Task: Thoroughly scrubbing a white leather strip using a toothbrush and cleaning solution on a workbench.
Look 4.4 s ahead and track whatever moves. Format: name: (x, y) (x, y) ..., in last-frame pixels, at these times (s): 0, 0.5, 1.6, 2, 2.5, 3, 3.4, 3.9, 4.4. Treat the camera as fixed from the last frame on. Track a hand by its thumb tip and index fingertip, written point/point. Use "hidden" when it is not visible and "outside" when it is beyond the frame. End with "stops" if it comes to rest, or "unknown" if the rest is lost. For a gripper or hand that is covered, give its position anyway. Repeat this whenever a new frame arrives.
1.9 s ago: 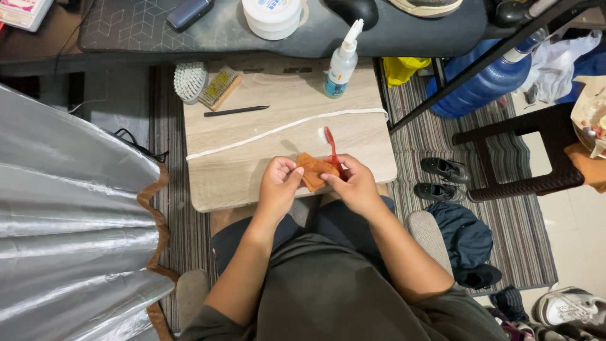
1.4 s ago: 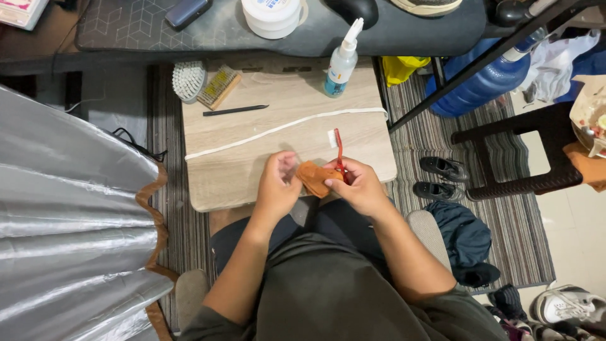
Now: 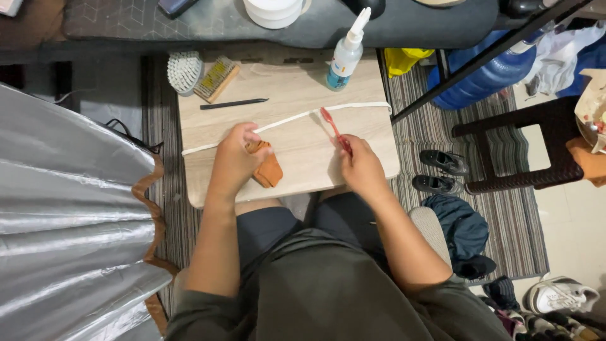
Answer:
orange cloth: (266, 166) (264, 155) (261, 119) (257, 116) (232, 122) (291, 107) (288, 110) (263, 122) (239, 119)
red toothbrush: (339, 135) (306, 136) (330, 109) (320, 119) (320, 118) (326, 115) stops
left hand: (272, 155)/(257, 129) (282, 162)/(255, 140) (282, 131)/(256, 106) (279, 136)/(264, 116) (253, 131)/(234, 121) (313, 130)/(306, 113) (311, 133)/(304, 117) (284, 139)/(273, 124) (245, 132)/(237, 122)
right hand: (344, 152)/(342, 137) (317, 154)/(308, 139) (337, 121)/(331, 113) (332, 123)/(326, 119) (332, 123)/(326, 121) (336, 122)/(331, 118) stops

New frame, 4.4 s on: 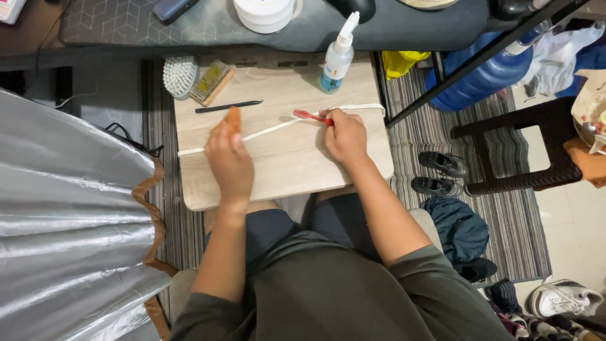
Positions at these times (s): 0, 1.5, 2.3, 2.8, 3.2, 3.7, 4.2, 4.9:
orange cloth: (233, 121) (277, 116) (278, 115) (277, 118) (261, 139) (259, 151) stops
red toothbrush: (321, 119) (321, 117) (321, 117) (327, 121) (340, 117) (305, 140) (300, 145) (300, 143)
white lace strip: (282, 125) (280, 126) (280, 125) (281, 128) (286, 138) (285, 148) stops
left hand: (239, 134)/(232, 124) (308, 135)/(293, 120) (308, 134)/(296, 120) (302, 138)/(293, 119) (289, 156)/(280, 137) (295, 171)/(278, 148) (289, 167)/(275, 147) (281, 166)/(276, 146)
right hand: (331, 125)/(327, 121) (333, 124)/(328, 121) (332, 124)/(327, 122) (336, 126)/(331, 124) (348, 124)/(342, 113) (312, 153)/(302, 136) (313, 156)/(307, 140) (312, 155)/(306, 140)

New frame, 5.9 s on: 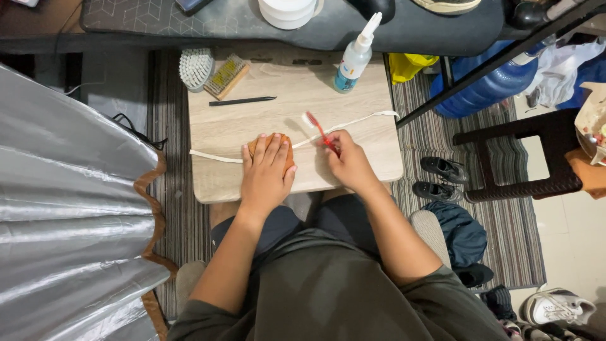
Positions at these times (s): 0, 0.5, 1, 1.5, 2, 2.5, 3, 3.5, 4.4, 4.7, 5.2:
red toothbrush: (325, 138) (323, 136) (304, 107) stops
spray bottle with blue label: (355, 60) (355, 60) (355, 60) (355, 60) (357, 55) (367, 133) (338, 189) (340, 186) (348, 183) (349, 183) (382, 73)
right hand: (327, 151)/(325, 138) (331, 147)/(323, 142) (315, 112)/(310, 106) (314, 104)/(309, 92) (347, 53)/(383, 17) (367, 112)/(364, 99) (319, 154)/(313, 162) (322, 153)/(317, 157) (332, 148)/(326, 152) (334, 148)/(327, 150) (384, 59)/(407, 29)

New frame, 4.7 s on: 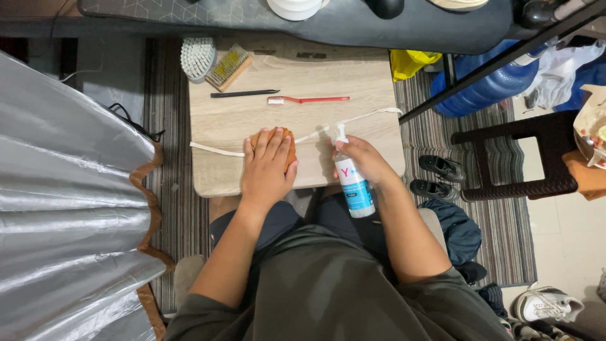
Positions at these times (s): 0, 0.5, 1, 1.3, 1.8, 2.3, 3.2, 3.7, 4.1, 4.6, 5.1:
red toothbrush: (310, 99) (310, 99) (310, 99) (310, 99) (306, 101) (327, 146) (336, 144) (325, 151) (319, 155) (320, 155) (326, 147)
spray bottle with blue label: (351, 179) (389, 69) (378, 59) stops
right hand: (338, 143)/(330, 145) (393, 54)/(416, 24) (385, 56)/(414, 35) (322, 103)/(319, 94) (313, 108)/(310, 102) (338, 160)/(338, 156) (340, 152)/(347, 158) (329, 157)/(335, 163) (323, 159)/(329, 168) (324, 158)/(331, 165) (330, 152)/(337, 156)

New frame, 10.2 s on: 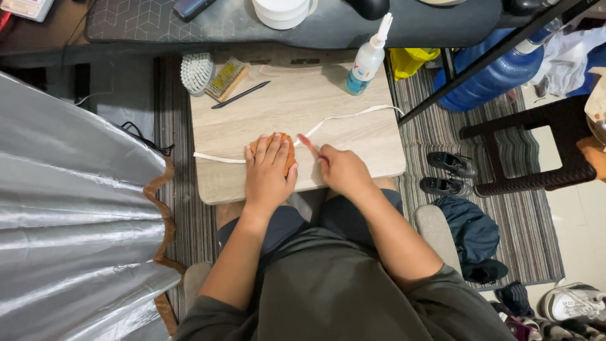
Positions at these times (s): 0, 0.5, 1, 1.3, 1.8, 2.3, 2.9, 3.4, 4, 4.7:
red toothbrush: (317, 154) (313, 159) (329, 144) (313, 158) (318, 152) (333, 140) (331, 141) (317, 153) stops
right hand: (322, 161)/(324, 159) (317, 165)/(319, 163) (331, 153)/(334, 152) (317, 162)/(318, 162) (321, 158)/(325, 157) (335, 148)/(338, 147) (333, 149)/(337, 148) (321, 160)/(324, 158) stops

